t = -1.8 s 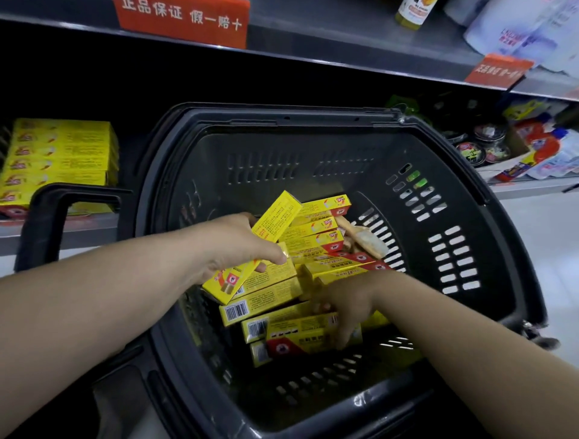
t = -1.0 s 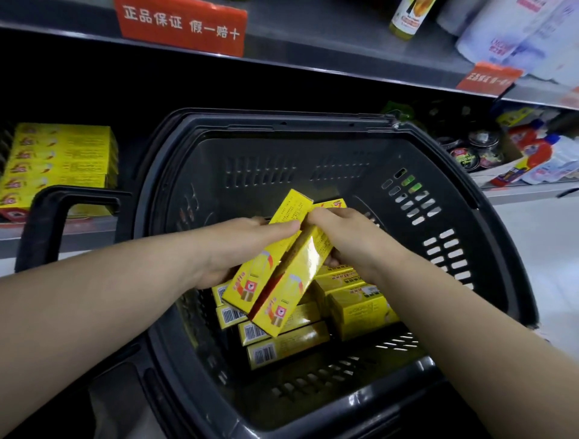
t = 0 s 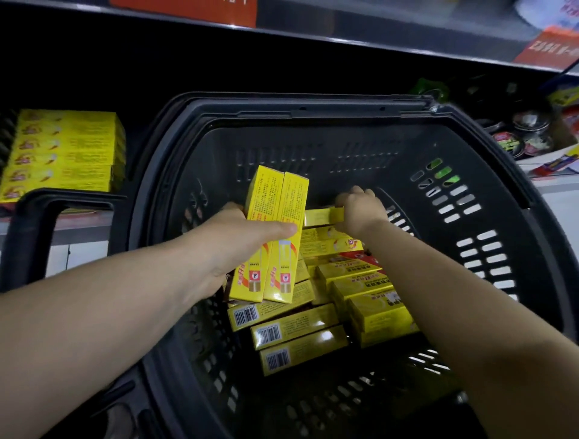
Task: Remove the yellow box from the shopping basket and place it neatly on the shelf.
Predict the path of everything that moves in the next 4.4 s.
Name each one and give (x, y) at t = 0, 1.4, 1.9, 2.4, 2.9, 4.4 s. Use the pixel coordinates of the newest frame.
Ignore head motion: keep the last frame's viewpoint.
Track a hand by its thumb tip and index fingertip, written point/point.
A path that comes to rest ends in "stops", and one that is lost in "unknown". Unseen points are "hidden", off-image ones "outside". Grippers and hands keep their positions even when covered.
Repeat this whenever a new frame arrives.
yellow shoe cream box: (256, 234) outside outside outside outside outside
yellow shoe cream box: (287, 237) outside outside outside outside (23, 118)
yellow shoe cream box: (324, 216) outside (30, 179) (30, 185) (36, 185) (30, 183)
left hand: (296, 227)/(271, 221) outside outside outside outside outside
right hand: (336, 222)/(338, 204) outside/(48, 108) (86, 190)/(87, 156) (74, 199)/(79, 159) (80, 198)/(91, 153) (41, 130)/(49, 104)

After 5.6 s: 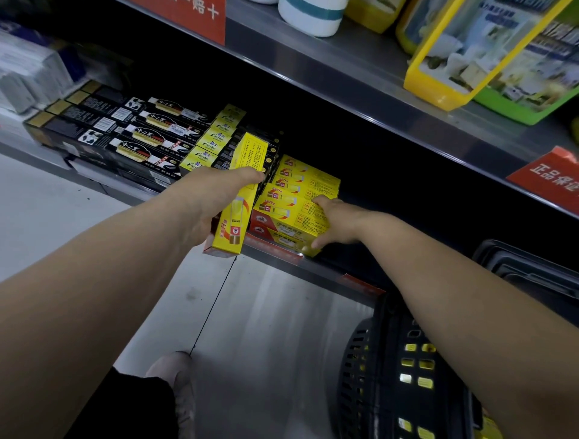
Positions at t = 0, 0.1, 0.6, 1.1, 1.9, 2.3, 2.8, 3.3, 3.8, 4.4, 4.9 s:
yellow shoe cream box: (239, 195) (241, 195) (321, 172) (303, 191) (310, 195) stops
yellow shoe cream box: hidden hidden hidden hidden (496, 366) (496, 366) (482, 362) outside outside outside outside
left hand: (266, 170)/(248, 185) (269, 174)/(249, 187) (261, 174)/(248, 168) (267, 198)/(262, 191) (481, 282)/(489, 290) outside (551, 406)/(558, 410) outside/(572, 435) outside/(565, 437) outside/(556, 433) outside
right hand: (310, 247)/(312, 195) (301, 239)/(310, 178) (329, 185)/(340, 168) (313, 214)/(325, 189) (471, 266)/(468, 251) (510, 382)/(501, 370) (501, 396)/(487, 369) outside outside outside outside

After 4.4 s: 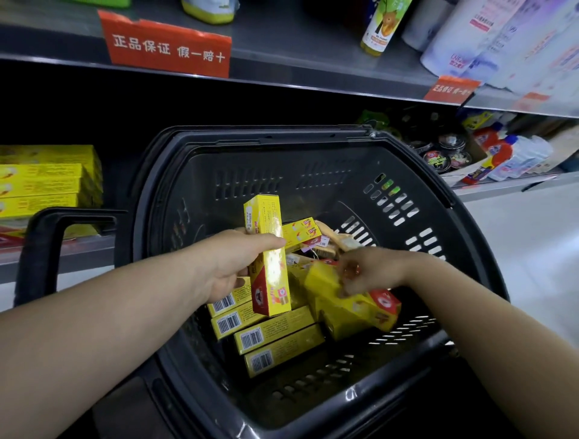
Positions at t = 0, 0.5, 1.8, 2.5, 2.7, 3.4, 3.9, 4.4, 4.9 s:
yellow shoe cream box: (267, 254) (277, 256) (229, 220) outside outside outside outside outside outside
yellow shoe cream box: (353, 294) (304, 253) (265, 215) outside outside outside outside outside (30, 141)
yellow shoe cream box: (355, 324) (355, 324) (304, 235) outside outside (28, 162) stops
left hand: (286, 244)/(283, 245) (308, 251)/(304, 241) (270, 205)/(276, 217) outside outside outside outside outside outside
right hand: (338, 295)/(337, 277) (311, 233)/(295, 233) (313, 212)/(301, 180) outside/(24, 117) outside/(26, 112) (55, 158)/(56, 149) outside (29, 90)/(26, 99) (42, 138)/(61, 135)

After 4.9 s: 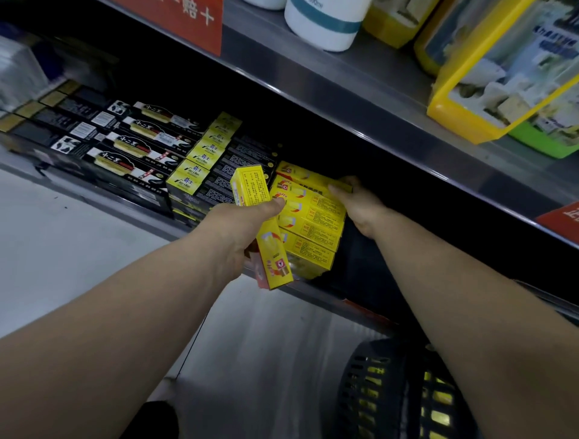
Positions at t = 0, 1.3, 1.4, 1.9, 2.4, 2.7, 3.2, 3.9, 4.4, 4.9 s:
yellow shoe cream box: (261, 227) (334, 171) (323, 171) stops
left hand: (284, 197)/(270, 211) (312, 271)/(298, 233) (306, 271)/(292, 235) (302, 279)/(294, 241) (309, 258)/(307, 226) (408, 281)/(413, 269) outside outside outside outside
right hand: (326, 185)/(332, 183) (351, 182)/(351, 164) (341, 187)/(338, 169) (339, 195)/(350, 175) (323, 240)/(328, 227) (387, 271)/(381, 237) outside outside outside outside

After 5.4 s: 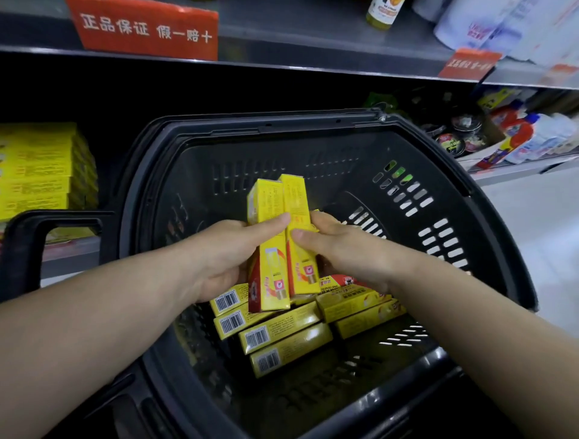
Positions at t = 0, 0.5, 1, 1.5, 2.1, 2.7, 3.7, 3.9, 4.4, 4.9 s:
yellow shoe cream box: (268, 244) (256, 241) (243, 229) outside outside outside outside outside outside outside
yellow shoe cream box: (299, 235) (285, 239) (277, 221) (16, 195) outside outside outside outside outside outside
yellow shoe cream box: (353, 300) (346, 300) (327, 236) (135, 207) outside outside stops
left hand: (294, 222)/(297, 242) (289, 234)/(285, 234) (280, 209)/(278, 221) outside/(48, 190) outside outside outside outside outside outside
right hand: (288, 231)/(279, 222) (355, 317)/(338, 289) (304, 235)/(310, 209) (122, 138)/(151, 136) outside/(7, 142) (43, 211)/(37, 177) outside (11, 151)/(34, 124) (30, 210)/(24, 155) outside

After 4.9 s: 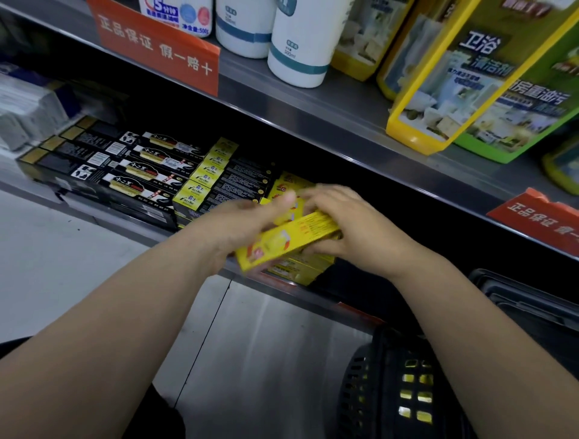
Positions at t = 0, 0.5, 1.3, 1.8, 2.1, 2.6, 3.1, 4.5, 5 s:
yellow shoe cream box: (288, 240) (299, 202) (307, 207) stops
left hand: (299, 195)/(280, 216) (281, 244)/(277, 213) (491, 307)/(500, 305) outside outside outside (564, 436)/(539, 427) outside/(544, 436) outside
right hand: (299, 251)/(299, 213) (314, 216)/(315, 196) (487, 320)/(495, 309) outside outside/(462, 419) (559, 417)/outside outside outside outside

